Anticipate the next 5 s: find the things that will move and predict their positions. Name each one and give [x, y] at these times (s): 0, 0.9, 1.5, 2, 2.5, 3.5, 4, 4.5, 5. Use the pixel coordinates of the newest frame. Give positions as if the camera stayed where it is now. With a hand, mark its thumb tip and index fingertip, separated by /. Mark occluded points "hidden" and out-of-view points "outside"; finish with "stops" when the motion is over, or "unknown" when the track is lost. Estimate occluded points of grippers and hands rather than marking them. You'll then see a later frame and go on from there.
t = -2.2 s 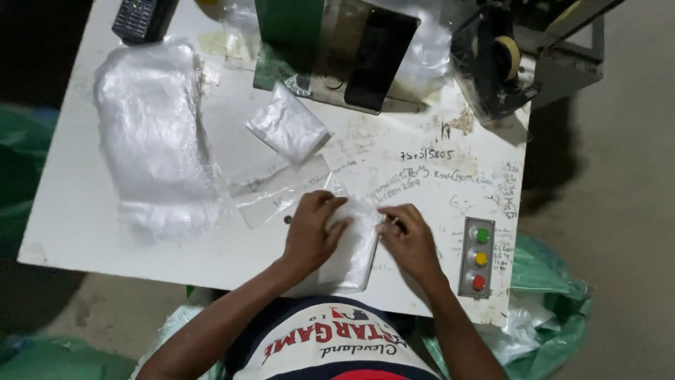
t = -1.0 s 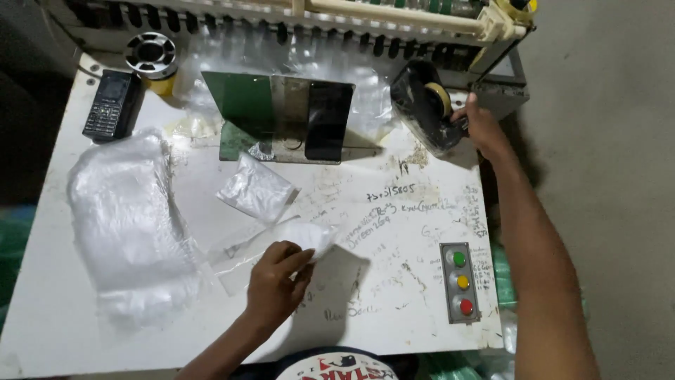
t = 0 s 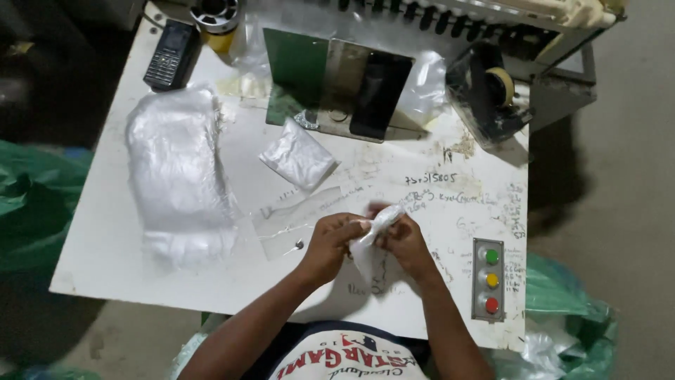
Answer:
folded packet of plastic bags: [373, 237] [356, 207] [545, 350] hidden hidden hidden hidden hidden hidden
folded packet of plastic bags: [297, 155] [355, 200] [547, 351] hidden hidden hidden hidden hidden hidden
single clear plastic bag: [293, 222] [293, 222] [293, 222] [312, 203] [349, 177] [339, 169] stops
bundle of translucent plastic bags: hidden hidden hidden hidden [260, 46] [260, 46] [260, 46] [289, 35] [236, 106]
bundle of translucent plastic bags: hidden hidden hidden hidden [429, 81] [429, 81] [429, 81] [408, 57] [454, 151]
left hand: [365, 223]/[370, 227] [362, 222]/[355, 217] [380, 258]/[379, 244] [316, 241]/[297, 213] [330, 196]/[317, 170] [247, 81]/[243, 90] [226, 26]/[238, 59] [290, 47]/[285, 55] [239, 123]/[216, 100]
right hand: [361, 237]/[373, 216] [346, 233]/[360, 209] [534, 374]/[550, 375] [456, 186]/[460, 181] [415, 157]/[414, 153] [412, 160]/[411, 156] [463, 105]/[457, 106] [432, 71]/[448, 74] [417, 240]/[425, 184]

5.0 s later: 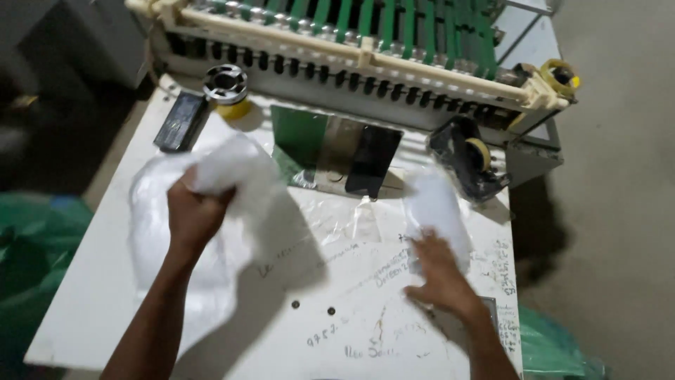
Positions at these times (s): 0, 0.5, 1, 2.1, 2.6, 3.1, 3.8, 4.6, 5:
single clear plastic bag: [340, 220] [340, 220] hidden hidden hidden hidden hidden [350, 283] [351, 295]
bundle of translucent plastic bags: [237, 174] [311, 318] [338, 337] [323, 276] [341, 286] [361, 322] [368, 295] [389, 310] [364, 302]
bundle of translucent plastic bags: [437, 211] [436, 227] stops
left hand: [238, 188]/[218, 168] [303, 321]/[308, 284] [327, 356]/[327, 333] [318, 253]/[298, 232] [340, 294]/[335, 289] [187, 296]/[187, 295] [349, 311]/[328, 271] [332, 288]/[329, 285] [335, 290]/[350, 281]
right hand: [408, 295]/[412, 240] [314, 263]/[315, 252] [345, 345]/[349, 331] [341, 288]/[324, 265] [333, 307]/[358, 285] [366, 326]/[370, 303] [399, 322]/[373, 296] [397, 316]/[405, 288] [374, 318]/[370, 296]

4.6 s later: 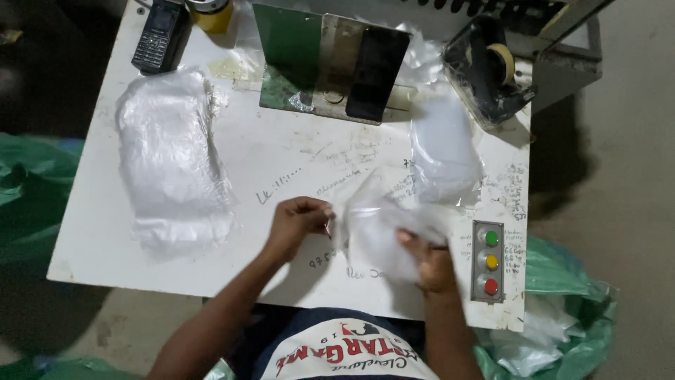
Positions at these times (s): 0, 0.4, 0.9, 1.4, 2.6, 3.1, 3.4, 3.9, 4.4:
single clear plastic bag: [350, 209] [351, 220] [344, 162] hidden hidden hidden hidden hidden hidden
bundle of translucent plastic bags: [390, 234] [363, 225] [366, 200] [358, 190] [305, 167] stops
bundle of translucent plastic bags: [443, 148] [443, 148] [443, 148] [443, 148] [443, 148] [431, 155] [419, 194] [439, 169] [401, 195]
single clear plastic bag: hidden hidden hidden hidden [366, 206] [382, 200] [362, 212] hidden hidden
left hand: [331, 211]/[328, 209] [333, 213]/[348, 203] [364, 198]/[366, 196] [377, 220]/[380, 217] [308, 165]/[309, 138] [369, 215]/[367, 217] [351, 190]/[349, 180] [416, 179]/[412, 171] [372, 199]/[371, 183]
right hand: [397, 239]/[407, 212] [372, 238]/[368, 218] [381, 211]/[374, 198] [377, 213]/[379, 219] [388, 213]/[392, 174] [431, 149]/[461, 131] [411, 196]/[420, 184] [426, 178]/[437, 170] [395, 247]/[442, 185]

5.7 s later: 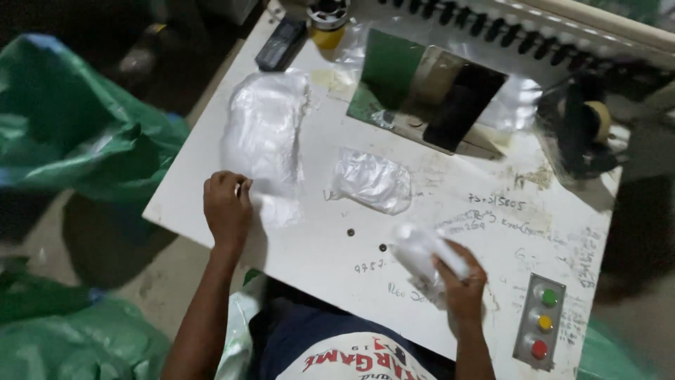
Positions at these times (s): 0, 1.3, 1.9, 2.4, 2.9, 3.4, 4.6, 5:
bundle of translucent plastic bags: [427, 256] [517, 280] [483, 273] [507, 270] [457, 245] [493, 228] [458, 228] [474, 265]
single clear plastic bag: hidden [456, 224] [455, 226] [451, 228] [462, 231] [489, 191] hidden hidden
left hand: [245, 182]/[245, 184] [430, 230]/[438, 209] [435, 220]/[434, 218] [441, 222]/[438, 218] [430, 237]/[447, 226] [497, 247]/[496, 241] [448, 231]/[462, 205] [461, 244]/[462, 246]
right hand: [433, 259]/[444, 240] [519, 294]/[538, 280] [471, 293]/[479, 272] [500, 286]/[511, 270] [459, 272]/[450, 253] [482, 245]/[500, 236] [458, 197]/[471, 172] [449, 275]/[466, 266]

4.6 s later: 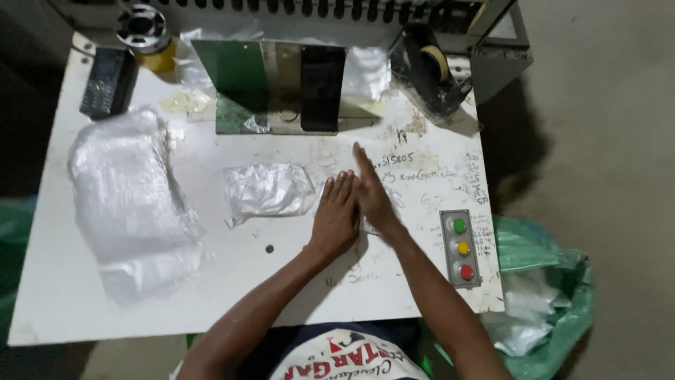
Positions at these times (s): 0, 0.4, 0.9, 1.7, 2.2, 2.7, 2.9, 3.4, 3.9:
bundle of translucent plastic bags: [269, 191] [269, 191] [269, 191] [269, 191] [269, 191] [269, 191] [269, 191] [333, 250] [328, 288]
bundle of translucent plastic bags: [364, 204] [389, 232] [342, 286] [316, 240] [325, 233] [343, 229] [353, 244] [401, 189] [401, 189]
left hand: [360, 208]/[361, 180] [368, 220]/[371, 219] [335, 257]/[334, 249] [313, 251]/[311, 238] [331, 250]/[329, 239] [348, 239]/[346, 234] [342, 227]/[346, 225] [313, 231]/[316, 242] [317, 263]/[314, 254]
right hand: [352, 176]/[354, 148] [372, 250]/[387, 232] [345, 257]/[344, 248] [476, 103]/[474, 109] [466, 98]/[470, 103] [349, 228]/[359, 237] [355, 254]/[355, 232] [342, 259]/[343, 233] [331, 255]/[325, 247]

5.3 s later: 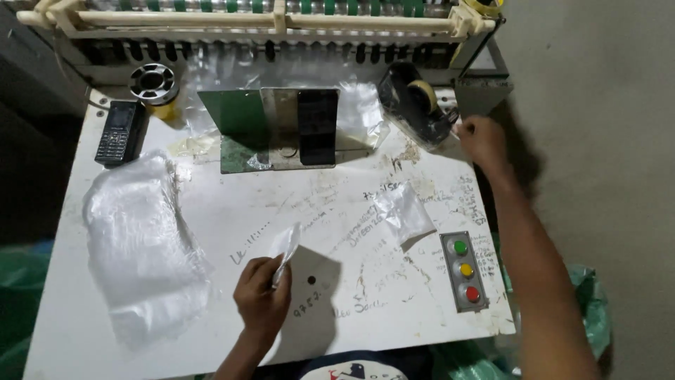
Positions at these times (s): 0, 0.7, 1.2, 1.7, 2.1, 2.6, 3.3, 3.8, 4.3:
bundle of translucent plastic bags: [286, 251] [353, 273] [406, 222] [545, 327] hidden hidden hidden hidden hidden
bundle of translucent plastic bags: [403, 213] [403, 213] [405, 225] [545, 326] hidden hidden hidden hidden hidden
stack of translucent plastic bags: [200, 106] [200, 106] [200, 106] [200, 106] [200, 106] [200, 106] [224, 88] [188, 144] [346, 304]
stack of translucent plastic bags: [362, 111] [362, 111] [362, 111] [362, 111] [362, 111] [362, 111] [340, 87] [379, 159] [387, 183]
left hand: [284, 264]/[280, 255] [346, 257]/[350, 260] [346, 259]/[346, 244] [343, 262]/[344, 253] [346, 262]/[344, 250] [229, 201]/[240, 198] [225, 92]/[230, 98] [197, 155]/[176, 146] [300, 281]/[301, 296]
right hand: [454, 126]/[461, 137] [350, 272]/[349, 237] [403, 232]/[413, 215] [536, 337]/[555, 337] [412, 181]/[413, 171] [386, 161]/[394, 154] [345, 105]/[354, 105] [400, 203]/[390, 177] [331, 286]/[344, 273]

